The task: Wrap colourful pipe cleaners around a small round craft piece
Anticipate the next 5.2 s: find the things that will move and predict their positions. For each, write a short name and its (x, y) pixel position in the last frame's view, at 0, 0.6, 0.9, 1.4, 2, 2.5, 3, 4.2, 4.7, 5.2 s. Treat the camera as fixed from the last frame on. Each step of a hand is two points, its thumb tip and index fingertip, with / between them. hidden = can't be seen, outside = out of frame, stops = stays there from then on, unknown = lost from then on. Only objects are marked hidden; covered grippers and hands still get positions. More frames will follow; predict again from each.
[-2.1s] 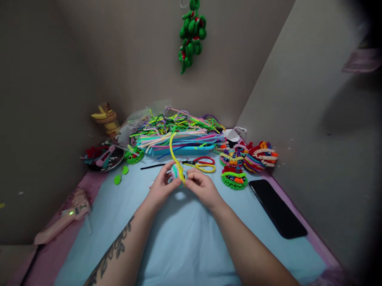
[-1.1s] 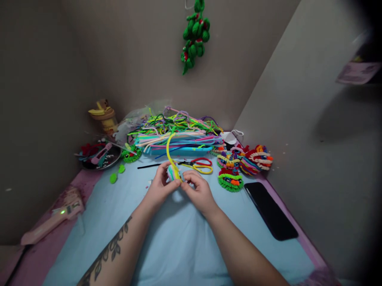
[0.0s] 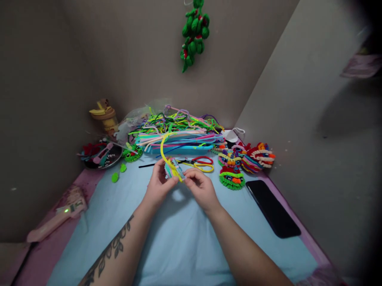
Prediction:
round striped pipe-cleaner craft piece: (173, 169) (176, 172) (177, 173) (176, 172) (174, 171) (176, 171) (179, 178) (178, 175) stops
yellow pipe cleaner: (164, 155) (171, 154) (168, 156) (167, 155) (164, 154) (167, 155) (181, 161) (181, 156) (185, 158) (186, 159)
left hand: (178, 177)/(169, 160) (180, 179)/(174, 160) (181, 179)/(175, 162) (182, 178)/(175, 163) (179, 175)/(172, 161) (182, 178)/(174, 159) (186, 186)/(182, 163) (185, 181)/(179, 165) stops
right hand: (185, 178)/(184, 181) (182, 182)/(180, 180) (183, 179)/(183, 178) (183, 177)/(182, 174) (186, 176)/(183, 173) (184, 178)/(185, 181) (188, 180)/(187, 179) (188, 174)/(188, 171) (186, 179)/(185, 181) (184, 179)/(186, 183)

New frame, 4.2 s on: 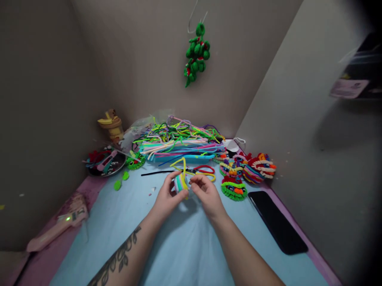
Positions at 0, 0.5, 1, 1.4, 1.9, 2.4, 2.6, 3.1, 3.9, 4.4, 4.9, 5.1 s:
round striped pipe-cleaner craft piece: (181, 184) (180, 183) (180, 183) (187, 178) (188, 178) (188, 182) (188, 182) (181, 185) (184, 191) (185, 193) (181, 188) (179, 186)
yellow pipe cleaner: (184, 165) (187, 167) (189, 168) (190, 165) (191, 166) (193, 172) (199, 179) (185, 169) (203, 172) (200, 172) (198, 169) (191, 173)
left hand: (188, 190)/(181, 173) (187, 190)/(181, 172) (187, 190)/(181, 171) (183, 187)/(182, 178) (182, 189)/(185, 179) (182, 189)/(184, 179) (181, 188)/(184, 179) (188, 198)/(182, 171) (193, 204)/(191, 177) (192, 205)/(192, 176) (189, 196)/(186, 174) (186, 192)/(184, 173)
right hand: (191, 183)/(191, 180) (189, 188)/(188, 190) (187, 188)/(189, 193) (190, 185)/(189, 190) (188, 186)/(187, 191) (187, 188)/(186, 193) (187, 187)/(186, 191) (187, 190)/(189, 196) (191, 186)/(191, 184) (190, 186)/(189, 188) (187, 190)/(187, 189) (187, 190)/(188, 182)

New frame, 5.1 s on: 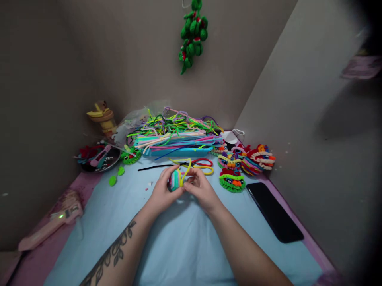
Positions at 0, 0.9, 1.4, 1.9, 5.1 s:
round striped pipe-cleaner craft piece: (175, 180) (177, 185) (179, 187) (182, 180) (168, 167)
yellow pipe cleaner: (188, 168) (203, 166) (202, 167) (193, 172) (182, 171)
left hand: (183, 187)/(180, 167) (182, 195)/(184, 171) (184, 200)/(188, 174) (185, 194)/(182, 166) (163, 171)/(158, 162)
right hand: (183, 185)/(185, 176) (186, 186)/(187, 185) (188, 180)/(190, 179) (187, 176)/(192, 175) (179, 219)/(180, 235)

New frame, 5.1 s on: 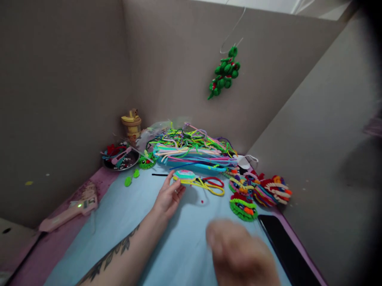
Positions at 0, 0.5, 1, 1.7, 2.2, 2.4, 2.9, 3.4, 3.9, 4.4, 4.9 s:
yellow pipe cleaner: (197, 184) (194, 184) (192, 184) (190, 185) (189, 184) (188, 187) (188, 188) (190, 189) (192, 186) (192, 183) (193, 182)
left hand: (180, 179)/(174, 170) (184, 181)/(181, 173) (191, 185)/(184, 172) (193, 188)/(180, 172) (192, 186)/(179, 173) (185, 180)/(172, 169) (177, 176)/(170, 171) (179, 177)/(171, 173) stops
right hand: (203, 228)/(200, 245) (197, 187)/(197, 190) (196, 186)/(193, 188) (194, 189)/(192, 189) (194, 190)/(193, 193) (194, 195)/(192, 189) (193, 195)/(194, 185) (200, 196)/(196, 196) (198, 194)/(195, 194) (199, 190)/(198, 190) (201, 189)/(200, 190)

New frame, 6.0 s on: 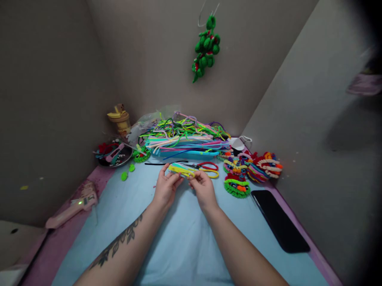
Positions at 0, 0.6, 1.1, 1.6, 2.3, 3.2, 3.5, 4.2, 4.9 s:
round striped pipe-cleaner craft piece: (180, 168) (180, 170) (180, 169) (180, 170) (178, 171) (188, 173) (178, 165) (174, 164) (176, 170)
yellow pipe cleaner: (187, 173) (183, 173) (183, 173) (186, 179) (191, 179) (212, 170) (205, 177) (189, 177) (196, 172)
left hand: (181, 174)/(170, 165) (183, 175)/(171, 164) (182, 175)/(170, 162) (180, 173)/(169, 163) (187, 179)/(169, 162) (194, 185)/(179, 161) (182, 173)/(163, 156) (179, 176)/(166, 157) (182, 173)/(181, 171)
right hand: (189, 176)/(191, 178) (189, 177)/(190, 178) (188, 177)/(187, 174) (186, 184)/(183, 189) (186, 185)/(186, 191) (225, 164)/(225, 163) (216, 182)/(216, 180) (194, 187)/(187, 174) (184, 185)/(178, 184)

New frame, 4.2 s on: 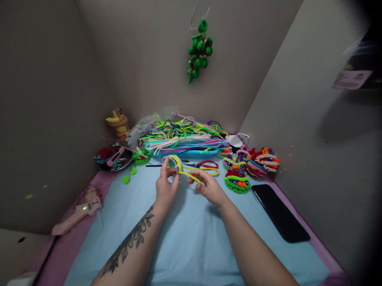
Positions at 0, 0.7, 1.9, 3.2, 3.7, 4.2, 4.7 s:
round striped pipe-cleaner craft piece: (175, 164) (178, 170) (194, 178) (186, 171) (184, 170) (184, 170) (194, 179)
yellow pipe cleaner: (191, 176) (197, 171) (194, 205) (190, 185) (185, 176) (185, 176) (198, 193)
left hand: (181, 176)/(167, 158) (184, 173)/(183, 171) (191, 184)/(196, 172) (184, 173)/(178, 173) (183, 173)/(180, 168) (184, 175)/(180, 169) (191, 181)/(190, 174)
right hand: (196, 185)/(188, 174) (186, 184)/(180, 184) (199, 178)/(195, 164) (192, 178)/(195, 172) (189, 179)/(187, 177) (189, 179)/(187, 178) (196, 173)/(194, 165)

